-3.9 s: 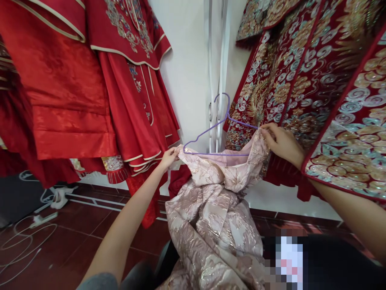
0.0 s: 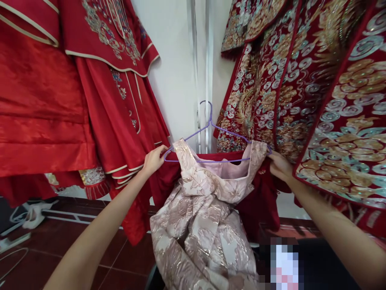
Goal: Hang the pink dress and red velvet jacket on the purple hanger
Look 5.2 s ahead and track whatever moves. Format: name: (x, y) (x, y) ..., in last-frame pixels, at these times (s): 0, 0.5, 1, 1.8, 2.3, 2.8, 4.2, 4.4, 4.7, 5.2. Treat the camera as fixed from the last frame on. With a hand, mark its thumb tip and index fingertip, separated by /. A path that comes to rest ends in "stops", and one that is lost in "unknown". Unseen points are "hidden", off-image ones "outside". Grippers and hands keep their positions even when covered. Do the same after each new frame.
red velvet jacket: (247, 189) (222, 149) (221, 153) (219, 172) (212, 180) (212, 181) (213, 172) (214, 174) stops
left hand: (170, 151)/(169, 151) (162, 129)/(161, 128) (172, 155)/(170, 151) (207, 164)/(208, 156) (204, 163)/(206, 161) (206, 166)/(210, 162) (207, 179)/(213, 173) (207, 182)/(213, 175) (205, 179)/(210, 172) (194, 178)/(200, 182)
right hand: (263, 150)/(261, 150) (277, 135)/(269, 130) (255, 160)/(250, 141) (211, 167)/(213, 158) (213, 163)/(209, 160) (215, 161)/(211, 158) (209, 202)/(211, 181) (211, 193)/(216, 183) (218, 189)/(221, 187) (192, 195)/(198, 187)

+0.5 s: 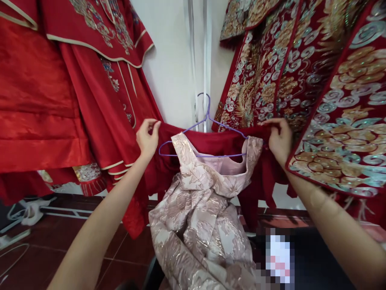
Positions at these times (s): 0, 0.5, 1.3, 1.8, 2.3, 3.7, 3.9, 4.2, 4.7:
red velvet jacket: (220, 145) (219, 149) (218, 168) (211, 177) (211, 178) (211, 169) (213, 171) stops
left hand: (158, 125)/(157, 125) (169, 152)/(167, 148) (204, 161)/(205, 152) (201, 160)/(203, 158) (203, 163)/(207, 158) (204, 176)/(211, 170) (205, 179)/(210, 171) (202, 176)/(208, 169) (192, 175)/(198, 179)
right hand: (275, 130)/(267, 126) (252, 155)/(248, 137) (208, 164)/(211, 155) (210, 159)/(206, 156) (213, 158)/(208, 155) (206, 199)/(208, 178) (209, 190)/(214, 179) (215, 185)/(219, 183) (190, 193)/(195, 184)

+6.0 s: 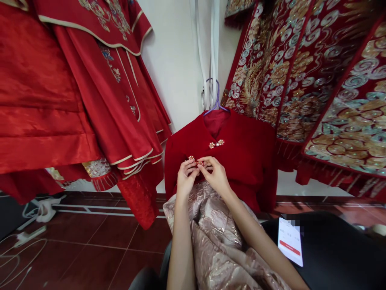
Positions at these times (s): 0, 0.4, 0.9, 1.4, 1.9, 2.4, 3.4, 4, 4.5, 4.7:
left hand: (199, 168)/(193, 161) (198, 168)/(194, 161) (196, 163)/(195, 159) (196, 163)/(195, 160) (196, 160)/(196, 159) (197, 163)/(193, 161) (192, 184)/(192, 183) (201, 194)/(200, 183) (202, 190)/(203, 186) (205, 192)/(204, 187)
right hand: (201, 165)/(199, 162) (201, 165)/(199, 162) (200, 161)/(197, 159) (199, 160)/(198, 159) (201, 160)/(198, 159) (205, 164)/(203, 161) (226, 191)/(227, 182) (206, 185)/(206, 183) stops

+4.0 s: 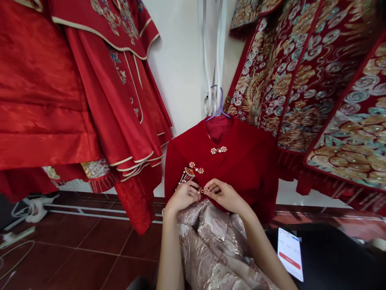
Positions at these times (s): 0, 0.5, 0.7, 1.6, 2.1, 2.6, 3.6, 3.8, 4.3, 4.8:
left hand: (201, 200)/(200, 189) (202, 196)/(203, 192) (205, 199)/(203, 193) (202, 197)/(203, 194) (202, 198)/(203, 195) (197, 192)/(195, 186) (206, 196)/(201, 194) (204, 192)/(202, 188) (194, 167)/(197, 166) (196, 166)/(196, 165)
right hand: (206, 192)/(206, 189) (205, 194)/(205, 191) (205, 192)/(204, 189) (206, 192)/(204, 191) (206, 192)/(203, 193) (211, 195)/(209, 194) (210, 194)/(207, 191) (206, 197)/(206, 191) (217, 199)/(213, 194) (219, 197)/(215, 193)

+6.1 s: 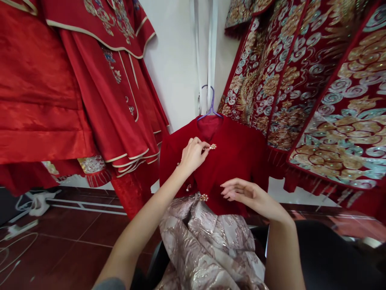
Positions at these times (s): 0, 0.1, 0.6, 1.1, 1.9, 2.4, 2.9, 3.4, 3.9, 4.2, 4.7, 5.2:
pink brocade dress: (206, 240) (206, 240) (206, 240) (206, 240) (206, 240) (206, 240) (206, 240) (204, 205) (203, 206) (205, 214) stops
red velvet jacket: (216, 165) (216, 165) (217, 165) (213, 164) (231, 162) (225, 136) (261, 188) (168, 178) stops
purple hanger: (210, 113) (210, 113) (210, 113) (210, 113) (210, 113) (210, 113) (211, 123) stops
left hand: (210, 149)/(211, 147) (211, 150)/(211, 148) (215, 145)/(215, 148) (212, 150)/(214, 151) (191, 146)/(193, 144) (187, 142)/(175, 129) (169, 131)/(171, 136) (184, 127)/(186, 127) (172, 132)/(173, 135) (162, 152)/(163, 158) (184, 152)/(186, 152) (187, 144)/(187, 144)
right hand: (230, 196)/(222, 188) (230, 196)/(222, 187) (229, 153)/(232, 145) (225, 138)/(231, 126) (242, 145)/(251, 124) (259, 133)/(258, 128) (247, 151)/(245, 151) (263, 134)/(257, 130) (262, 130)/(261, 131) unknown

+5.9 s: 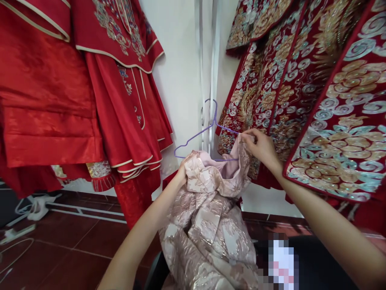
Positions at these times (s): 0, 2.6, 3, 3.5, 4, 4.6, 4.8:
red velvet jacket: (169, 180) (175, 181) (176, 180) (248, 212) (260, 202) (257, 192) (259, 184)
left hand: (193, 154)/(198, 157) (177, 169)/(179, 170) (180, 163)/(180, 167) (181, 167)/(181, 171) (182, 165)/(181, 169) (173, 151)/(173, 152) (168, 139)/(168, 141)

